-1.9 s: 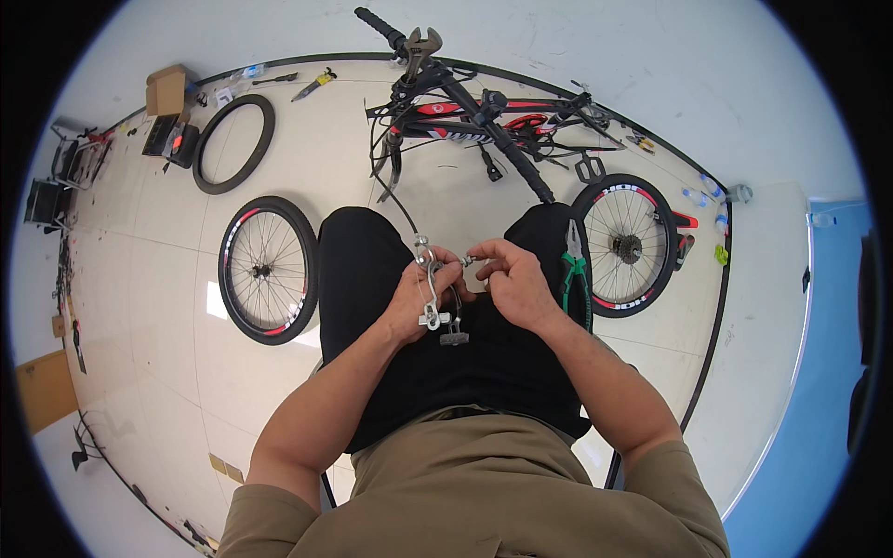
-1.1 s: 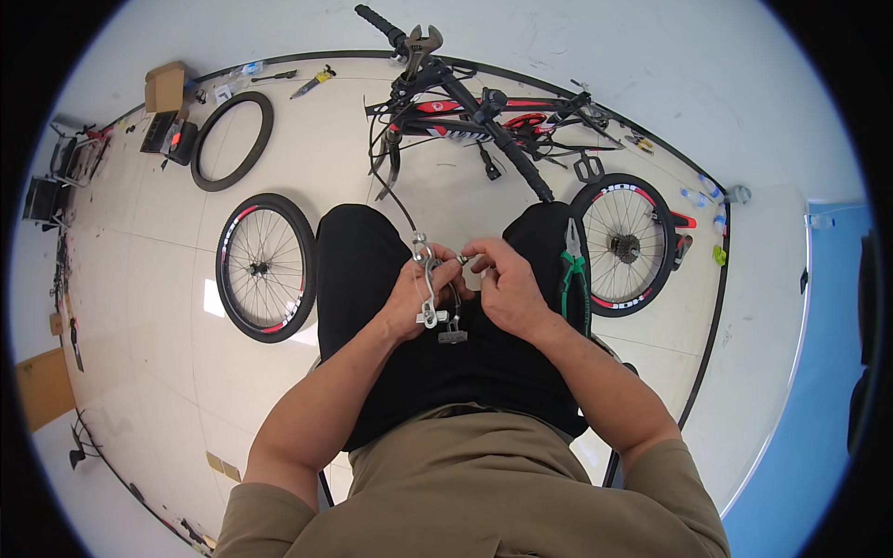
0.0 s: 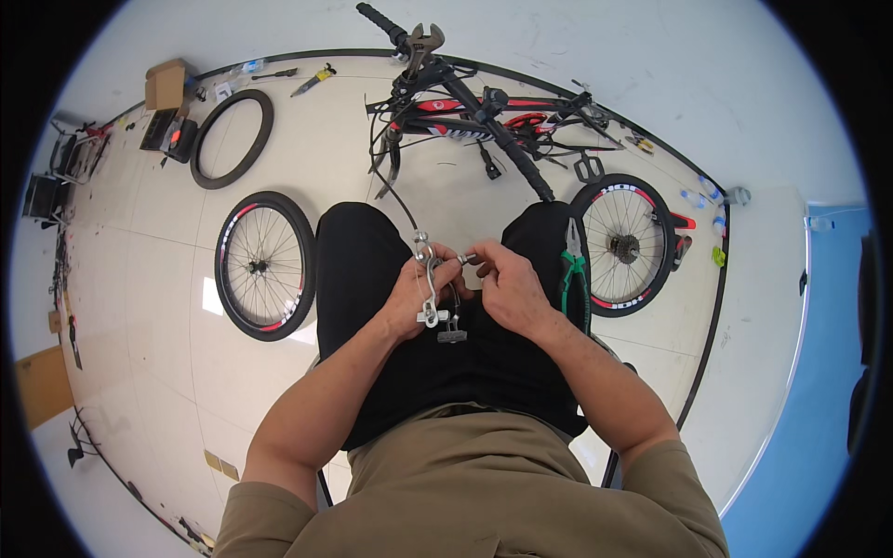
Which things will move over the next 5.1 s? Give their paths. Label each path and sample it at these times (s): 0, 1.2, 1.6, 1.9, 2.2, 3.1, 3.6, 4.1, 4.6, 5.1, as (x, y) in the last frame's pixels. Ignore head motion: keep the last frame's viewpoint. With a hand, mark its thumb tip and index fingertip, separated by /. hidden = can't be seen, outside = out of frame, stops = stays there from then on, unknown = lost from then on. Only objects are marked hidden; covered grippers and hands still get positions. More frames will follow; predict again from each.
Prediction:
right hand: (491, 273)/(473, 252) (472, 259)/(469, 254) (469, 261)/(470, 258) (470, 260)/(473, 259) (472, 263)/(469, 257) (473, 264)/(472, 259) (477, 258)/(474, 256) (473, 266)/(472, 262) (479, 252)/(471, 252) (474, 252)/(476, 266)

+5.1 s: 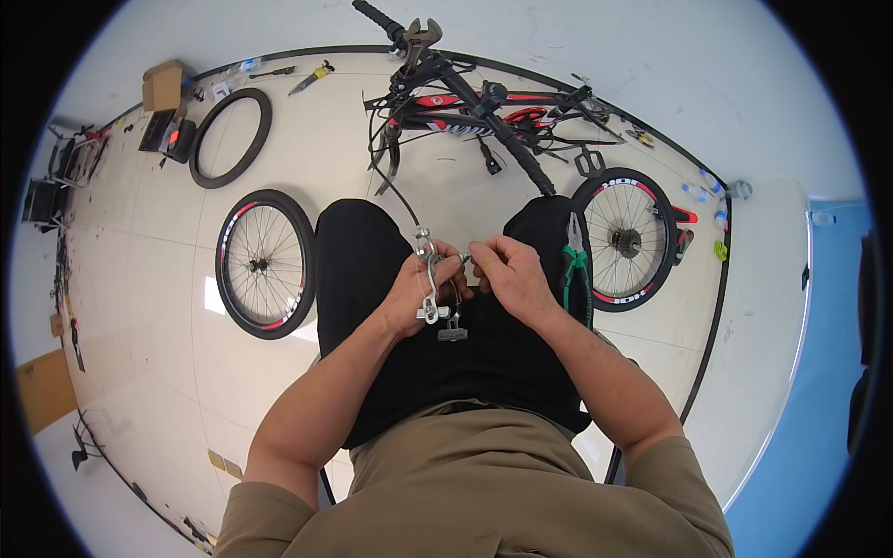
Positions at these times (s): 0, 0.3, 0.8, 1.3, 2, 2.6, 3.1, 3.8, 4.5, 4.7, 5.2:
right hand: (475, 248)/(477, 262) (469, 253)/(475, 266) (471, 254)/(472, 256) (472, 259)/(471, 257) (473, 261)/(469, 257) (494, 265)/(470, 250) (503, 259)/(476, 245) (497, 265)/(472, 248) (480, 257)/(470, 256) (474, 253)/(470, 258) (475, 261)/(467, 251)

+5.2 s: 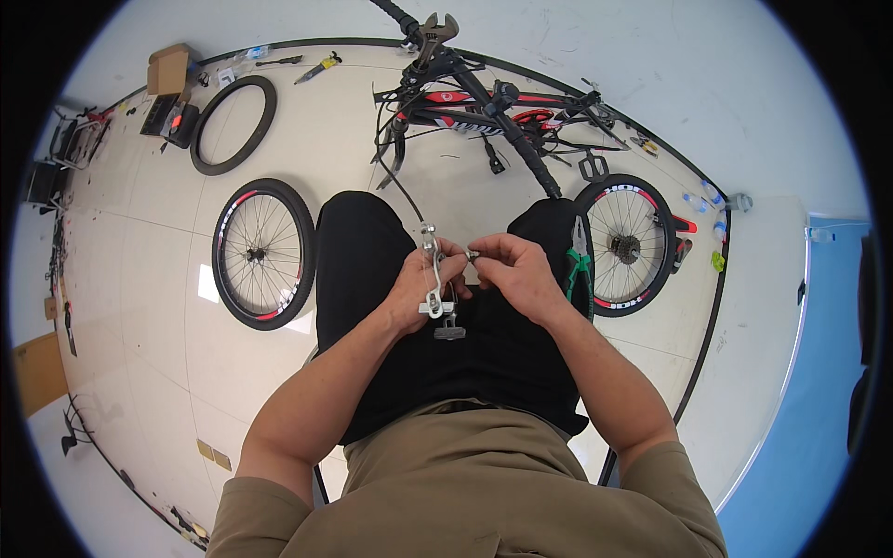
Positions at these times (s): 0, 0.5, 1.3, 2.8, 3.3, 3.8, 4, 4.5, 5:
right hand: (478, 259)/(470, 249) (474, 263)/(468, 251) (478, 263)/(469, 247) (496, 265)/(480, 250) stops

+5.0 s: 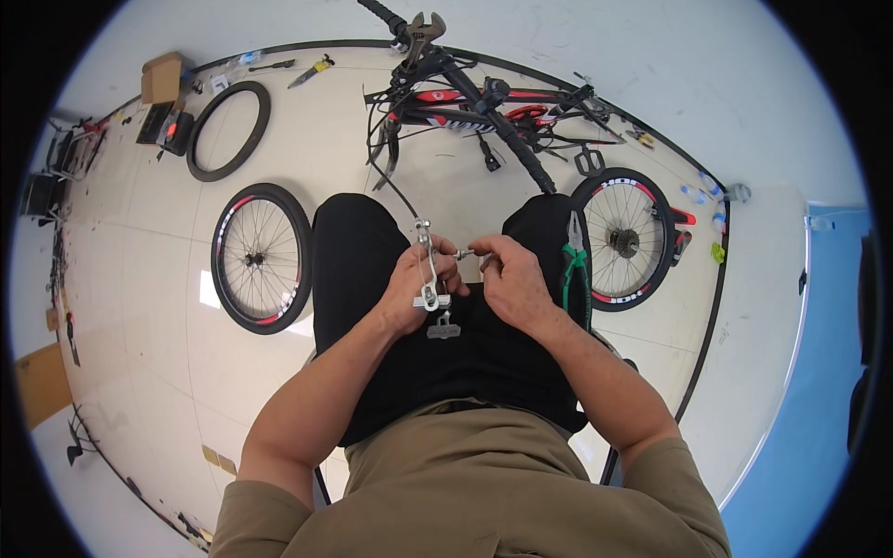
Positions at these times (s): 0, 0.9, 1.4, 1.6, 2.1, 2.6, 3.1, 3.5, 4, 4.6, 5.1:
right hand: (491, 261)/(476, 249) (487, 264)/(470, 249) (489, 270)/(468, 245) (487, 268)/(472, 245) (476, 256)/(466, 254) (478, 253)/(469, 253) (476, 251)/(469, 254) (467, 249)/(470, 257) (467, 258)/(463, 249) (466, 264)/(459, 243) (470, 248)/(459, 246)

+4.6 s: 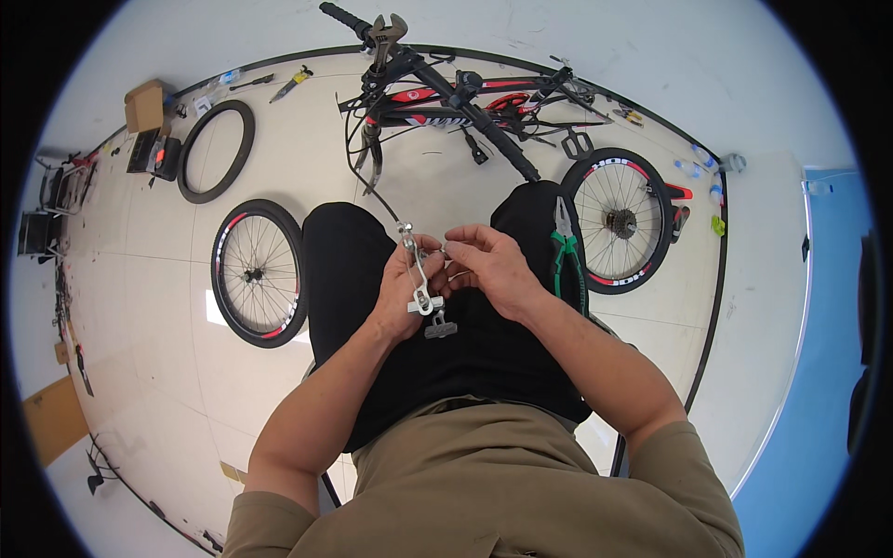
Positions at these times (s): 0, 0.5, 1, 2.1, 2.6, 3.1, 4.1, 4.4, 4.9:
right hand: (455, 261)/(446, 240) (456, 245)/(446, 243) (455, 243)/(445, 251) (463, 268)/(448, 241) (462, 266)/(447, 243) (464, 266)/(447, 243) (467, 261)/(450, 242) (465, 252)/(452, 241) (471, 245)/(456, 237)

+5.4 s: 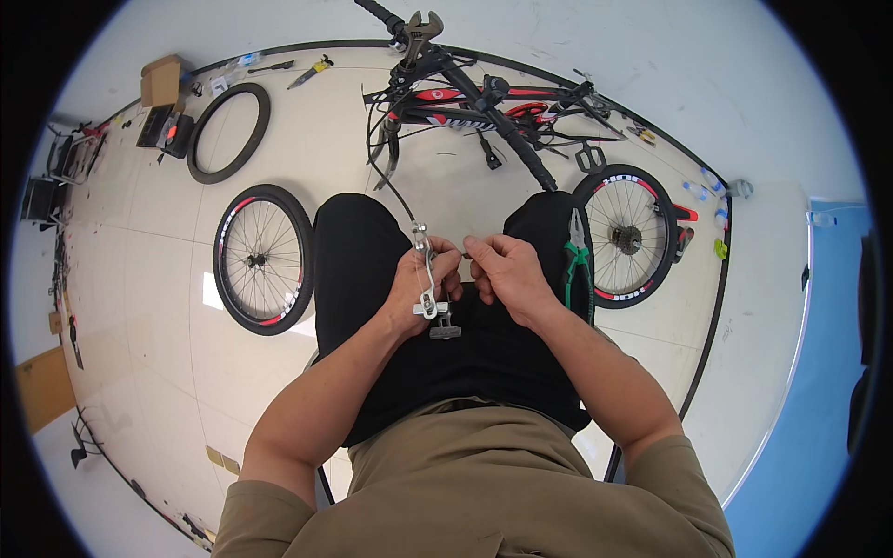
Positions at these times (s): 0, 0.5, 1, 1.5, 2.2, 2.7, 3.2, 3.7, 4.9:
right hand: (469, 245)/(469, 259) (473, 249)/(468, 245) (475, 252)/(467, 246) (473, 249)/(468, 246) (472, 255)/(466, 249) (477, 248)/(470, 240) (477, 253)/(472, 245) (476, 252)/(473, 252) (498, 270)/(473, 244)

